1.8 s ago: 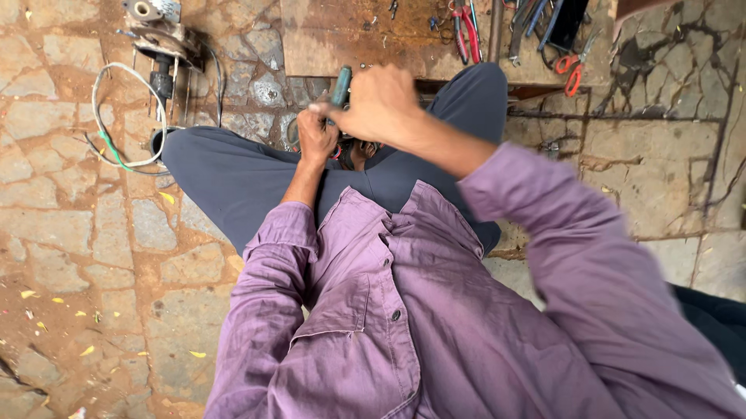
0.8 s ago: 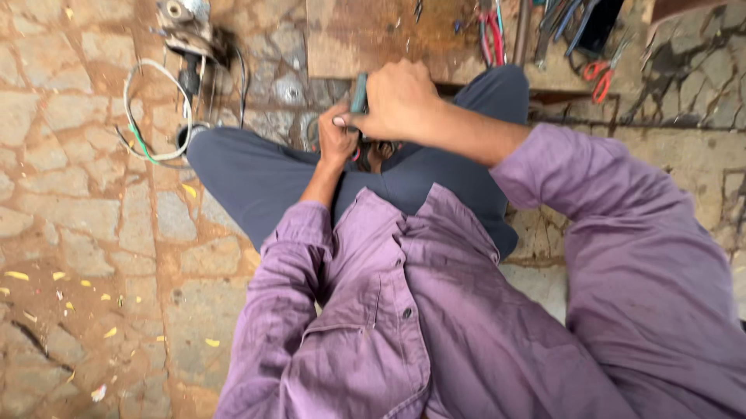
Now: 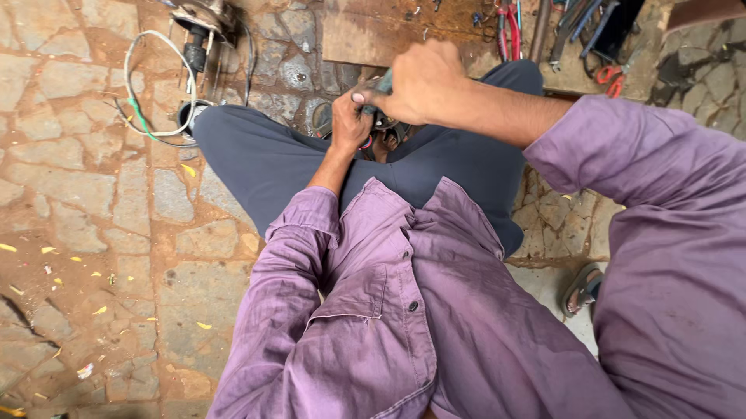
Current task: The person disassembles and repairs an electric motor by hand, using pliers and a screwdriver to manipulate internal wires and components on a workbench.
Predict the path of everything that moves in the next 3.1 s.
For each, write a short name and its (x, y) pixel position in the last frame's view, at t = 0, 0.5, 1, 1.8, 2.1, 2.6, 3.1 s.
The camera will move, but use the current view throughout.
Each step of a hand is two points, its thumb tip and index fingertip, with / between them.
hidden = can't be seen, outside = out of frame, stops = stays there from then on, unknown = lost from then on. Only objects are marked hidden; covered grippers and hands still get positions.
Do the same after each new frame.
teal T-handle socket wrench: (379, 91) (365, 73) (379, 86) (373, 88) (364, 96) (367, 96) hidden
right hand: (364, 107)/(406, 88) (397, 95)/(397, 77) (369, 101)/(417, 77) (360, 87)/(415, 82) (359, 95)/(394, 86) (384, 108)/(371, 68) (372, 119)/(340, 88)

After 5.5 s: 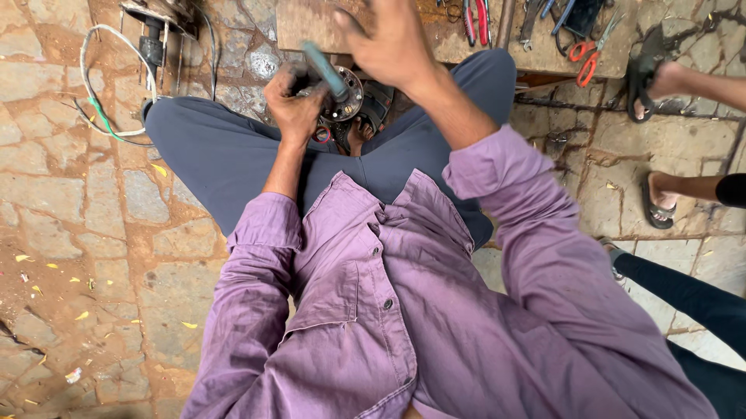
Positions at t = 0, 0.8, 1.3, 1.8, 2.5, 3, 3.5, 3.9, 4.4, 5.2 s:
teal T-handle socket wrench: (324, 70) (306, 70) (299, 66) (267, 62) (239, 63) (233, 63) (237, 66) (243, 62) (261, 46) hidden
cylindrical electric motor with coiled wires: (342, 95) (342, 95) (346, 92) (327, 88) (325, 94) (325, 89) (344, 91) stops
left hand: (325, 80)/(314, 75) (321, 77)/(318, 64) (324, 72)/(318, 65) (298, 64)/(291, 55) (278, 61)/(268, 53) (273, 61)/(261, 53) (276, 63)/(269, 61) (282, 63)/(272, 54) (297, 61)/(291, 46) (287, 95)/(282, 85)

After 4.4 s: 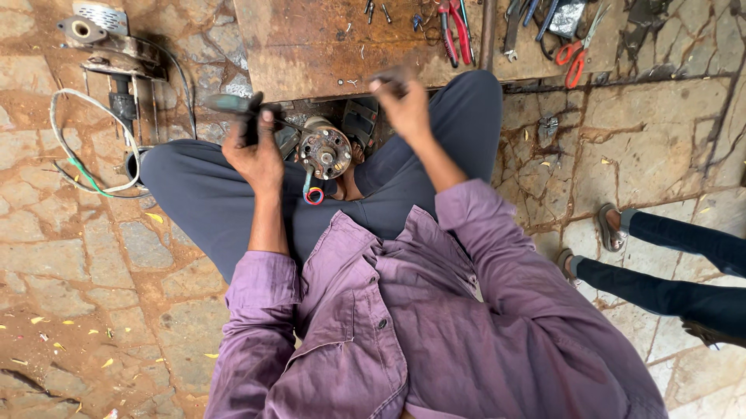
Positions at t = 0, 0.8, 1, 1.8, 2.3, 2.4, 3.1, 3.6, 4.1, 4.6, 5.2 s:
cylindrical electric motor with coiled wires: (324, 150) (324, 150) (324, 150) (305, 153) (308, 147) (308, 144) (326, 149) (338, 142) stops
thin green metal screwdriver: hidden hidden hidden hidden hidden hidden hidden outside outside outside (374, 20)
left hand: (269, 112)/(260, 98) (265, 143)/(258, 133) (262, 134)/(259, 128) (297, 145)/(296, 163) (296, 145)/(290, 156) (296, 149)/(291, 157) (303, 158)/(298, 174) (261, 131)/(282, 162) (252, 132)/(280, 159) (245, 137)/(273, 161) (261, 129)/(277, 140)
right hand: (372, 86)/(374, 78) (413, 17)/(414, 20) (420, 8)/(427, 7) (322, 100)/(316, 103) (324, 102)/(317, 101) (326, 100)/(318, 96) (299, 113)/(301, 107) (463, 29)/(466, 28) (455, 31)/(465, 28) (462, 26)/(467, 25) (394, 59)/(396, 47)

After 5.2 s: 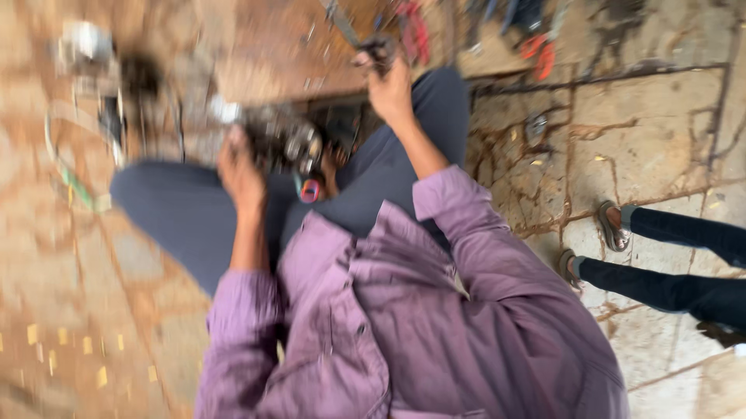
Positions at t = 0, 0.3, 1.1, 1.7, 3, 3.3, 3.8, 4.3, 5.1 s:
thin green metal screwdriver: (345, 26) (289, 157) (292, 171) (294, 182) (291, 177) (290, 190) (281, 170) (285, 171) (291, 172)
left hand: (236, 134)/(253, 145) (206, 156)/(241, 151) (255, 150)/(274, 160) (294, 188)/(295, 196) (294, 200)/(295, 206) (301, 205)/(293, 202) (288, 184)/(282, 186) (278, 172)/(270, 188) (288, 192)/(286, 185)
right hand: (367, 63)/(369, 51) (309, 127)/(314, 114) (290, 116)/(281, 121) (291, 118)/(283, 130) (291, 108)/(280, 121) (293, 105)/(282, 117) (294, 105)/(282, 118) (294, 108)/(282, 122) (301, 108)/(286, 122)

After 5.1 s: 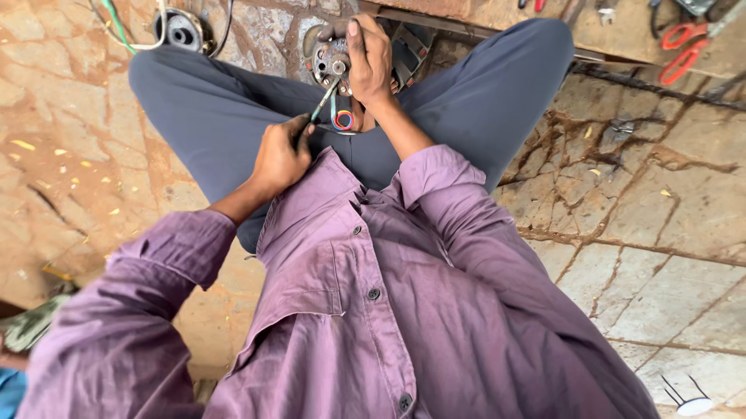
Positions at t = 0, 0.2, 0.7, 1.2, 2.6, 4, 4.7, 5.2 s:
red-handled pliers: (532, 5) (532, 5) (532, 5) hidden (327, 123) (320, 187) (337, 33) (345, 36)
thin green metal screwdriver: (321, 105) (315, 110) (291, 120) (268, 129) hidden (304, 120) (298, 157) (269, 148)
left hand: (310, 126)/(311, 115) (306, 128)/(306, 121) (282, 147)/(283, 119) (280, 131)/(282, 125) (310, 116)/(304, 110) (306, 124)/(309, 107) (310, 155)/(314, 144) (285, 151)/(287, 139)
right hand: (355, 25)/(333, 37) (359, 18)/(346, 31) outside outside (378, 180)/(356, 142) (343, 204)/(352, 193) (314, 71)/(318, 56) (319, 73)/(331, 65)

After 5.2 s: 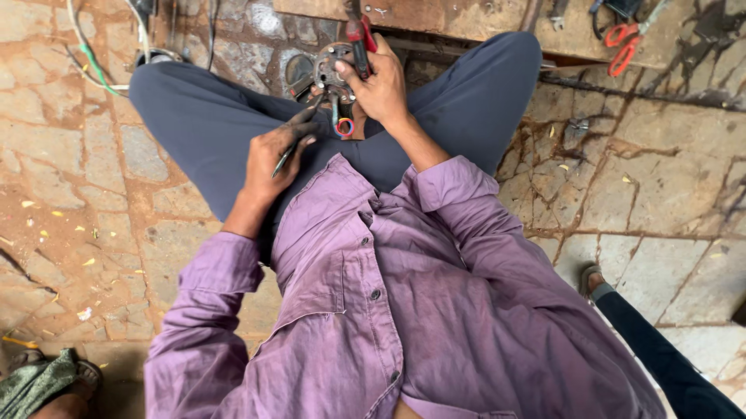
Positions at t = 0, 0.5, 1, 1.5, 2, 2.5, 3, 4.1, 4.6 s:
red-handled pliers: (358, 33) (360, 34) (429, 86) (456, 156) (457, 151) (449, 137) (487, 151) (438, 131) (496, 174)
thin green metal screwdriver: (296, 137) (292, 125) (381, 129) (383, 125) (393, 107) (394, 107) (393, 108) (395, 113) (393, 114)
left hand: (311, 139)/(314, 126) (308, 116)/(314, 99) (398, 137)/(391, 118) (413, 124)/(389, 130) (412, 91)/(394, 111) (410, 88)/(393, 110) (411, 96)/(392, 112) (403, 110)/(384, 115) (404, 112)/(391, 113)
right hand: (336, 67)/(345, 60) (337, 66)/(347, 60) (407, 122)/(408, 103) (428, 185)/(445, 160) (430, 180)/(437, 167) (439, 176)/(434, 164) (449, 168)/(447, 163) (440, 163)/(443, 155) (445, 172)/(448, 167)

